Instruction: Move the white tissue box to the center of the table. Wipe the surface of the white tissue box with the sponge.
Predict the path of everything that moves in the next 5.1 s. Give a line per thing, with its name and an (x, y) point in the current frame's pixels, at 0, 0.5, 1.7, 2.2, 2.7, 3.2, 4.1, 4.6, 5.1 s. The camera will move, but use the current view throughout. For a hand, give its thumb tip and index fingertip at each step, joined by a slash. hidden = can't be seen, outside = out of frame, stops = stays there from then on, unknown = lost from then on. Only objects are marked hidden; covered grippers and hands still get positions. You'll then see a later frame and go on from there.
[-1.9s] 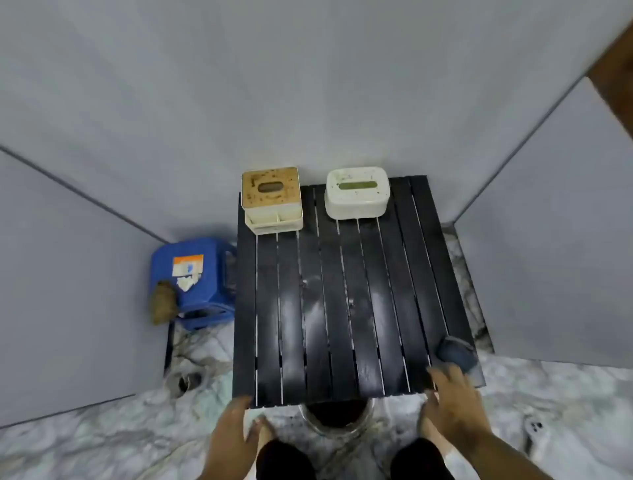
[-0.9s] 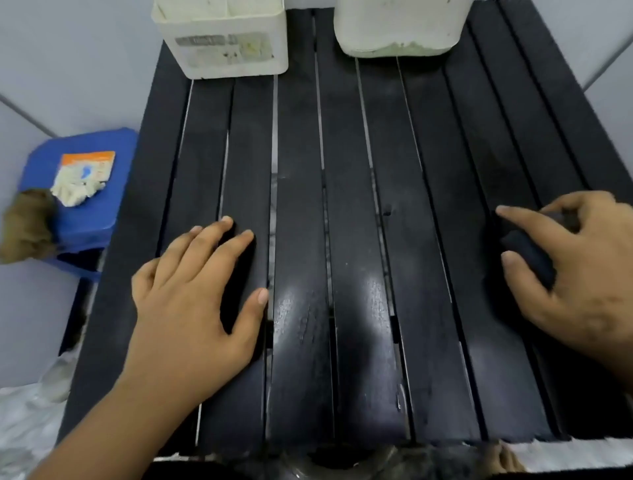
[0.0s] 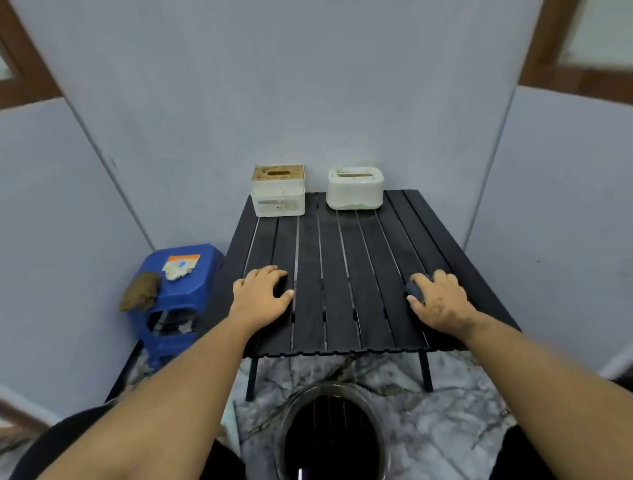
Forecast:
white tissue box with cartoon face: (355, 188) (355, 188) (356, 202) (354, 268) (355, 273) stops
dark blue sponge: (415, 290) (402, 202) (394, 200) (407, 272) (414, 246) (378, 262) (365, 261) (348, 262) (351, 263)
left hand: (292, 289)/(285, 271) (319, 233)/(312, 215) (340, 207)/(333, 196) (332, 281)/(323, 264) stops
right hand: (409, 295)/(417, 284) (395, 204)/(397, 191) (380, 203)/(385, 187) (387, 277)/(392, 253) (410, 245)/(412, 222) (377, 273)/(365, 255) (364, 274)/(351, 256) (348, 274)/(335, 256) (352, 274)/(336, 259)

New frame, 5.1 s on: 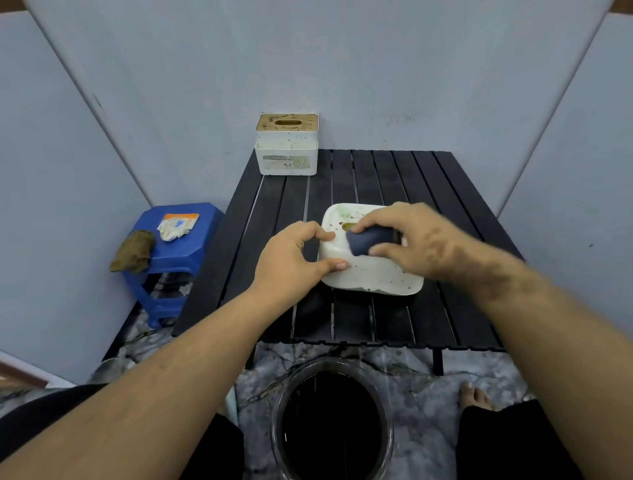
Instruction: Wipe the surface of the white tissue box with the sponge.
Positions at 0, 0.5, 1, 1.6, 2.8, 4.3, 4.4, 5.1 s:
dark blue sponge: (372, 240) (368, 241) (371, 241) (377, 244) (400, 250) (372, 226) (376, 239) (395, 237)
left hand: (347, 262)/(332, 239) (347, 263)/(332, 240) (345, 263)/(335, 239) (340, 261)/(334, 239) (332, 234)/(348, 226) (358, 260)/(354, 227) stops
right hand: (371, 253)/(352, 232) (370, 250)/(350, 231) (370, 250)/(348, 231) (381, 257)/(358, 237) (406, 262)/(381, 244) (372, 233)/(357, 229) (376, 246)/(357, 237) (403, 254)/(378, 239)

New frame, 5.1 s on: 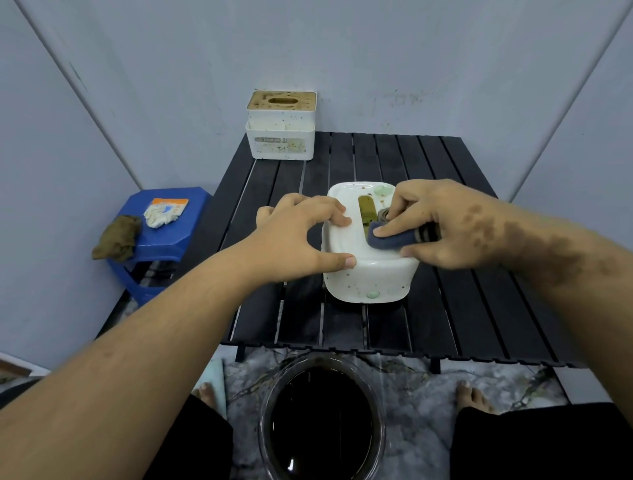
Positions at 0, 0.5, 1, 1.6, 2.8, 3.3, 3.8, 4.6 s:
white tissue box with cartoon face: (368, 243) (365, 244) (365, 245) (363, 245) (349, 251) stops
dark blue sponge: (394, 235) (382, 239) (370, 240) (400, 239) (378, 242) (382, 234) (369, 256) (363, 267)
left hand: (352, 259)/(349, 220) (350, 261)/(349, 221) (349, 261)/(347, 226) (343, 256)/(343, 222) (317, 250)/(341, 219) (315, 249)/(342, 220) (315, 247)/(343, 217) (314, 244)/(344, 217)
right hand: (402, 254)/(374, 236) (383, 252)/(365, 230) (371, 254)/(352, 241) (403, 253)/(382, 236) (392, 233)/(360, 231) (375, 251)/(366, 235) (368, 264)/(345, 250) (364, 283)/(339, 260)

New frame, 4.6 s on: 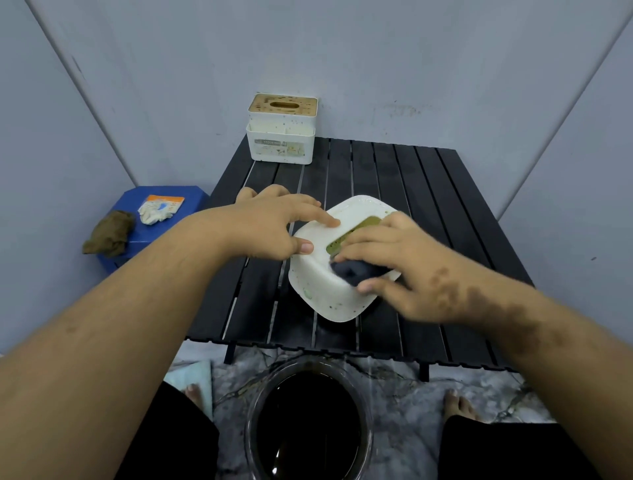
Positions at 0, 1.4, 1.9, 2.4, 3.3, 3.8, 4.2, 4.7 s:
white tissue box with cartoon face: (343, 257) (352, 259) (355, 258) (356, 258) (354, 261) stops
dark blue sponge: (359, 269) (422, 232) (417, 227) (425, 203) (413, 230) (415, 235) (437, 210) (411, 229)
left hand: (311, 246)/(342, 220) (359, 285)/(361, 230) (361, 287)/(361, 231) (360, 289)/(361, 230) (333, 283)/(352, 234) (334, 284)/(353, 234) (332, 285)/(352, 224) (327, 293)/(335, 207)
right hand: (359, 286)/(336, 262) (426, 231)/(403, 217) (416, 231)/(398, 216) (412, 209)/(411, 183) (416, 237)/(393, 215) (413, 251)/(399, 222) (434, 226)/(424, 198) (414, 242)/(394, 222)

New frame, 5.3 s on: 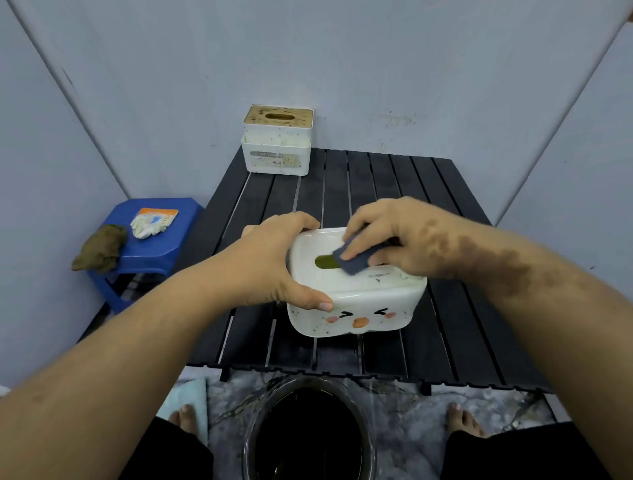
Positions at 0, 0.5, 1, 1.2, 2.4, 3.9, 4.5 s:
white tissue box with cartoon face: (356, 283) (356, 283) (356, 281) (360, 280) (364, 282) (361, 281) (369, 287)
dark blue sponge: (358, 256) (340, 258) (333, 240) (382, 229) (402, 238) (375, 235) (440, 260)
left hand: (331, 309)/(324, 228) (336, 313)/(329, 229) (338, 311)/(320, 211) (337, 312)/(321, 215) (337, 310)/(334, 229) (336, 309)/(320, 214) (336, 311)/(332, 232)
right hand: (369, 261)/(342, 258) (351, 263)/(321, 255) (332, 246)/(311, 235) (383, 230)/(365, 233) (414, 236)/(390, 240) (380, 240)/(354, 239) (443, 273)/(424, 263)

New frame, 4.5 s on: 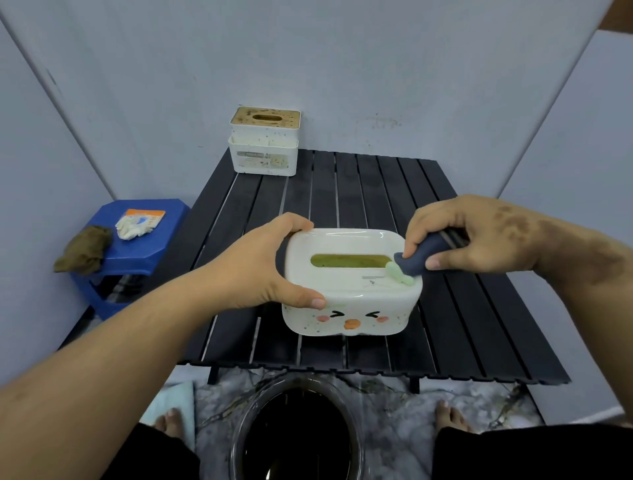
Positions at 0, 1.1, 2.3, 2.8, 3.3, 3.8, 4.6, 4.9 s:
white tissue box with cartoon face: (352, 282) (351, 282) (358, 284) (371, 296) (367, 287) (341, 253) (317, 241) (313, 242)
dark blue sponge: (420, 254) (344, 236) (431, 260) (448, 276) (450, 257) (421, 224) (368, 201) (329, 213)
left hand: (319, 306)/(316, 229) (328, 307)/(313, 211) (333, 301)/(335, 239) (347, 316)/(349, 252) (320, 320)/(368, 274) (304, 247)/(326, 214) (281, 230)/(300, 202) (278, 233)/(299, 203)
right hand: (423, 267)/(404, 257) (340, 237)/(325, 229) (423, 260)/(405, 260) (439, 281)/(424, 279) (443, 263)/(427, 256) (414, 225)/(409, 201) (370, 211)/(364, 190) (329, 222)/(320, 206)

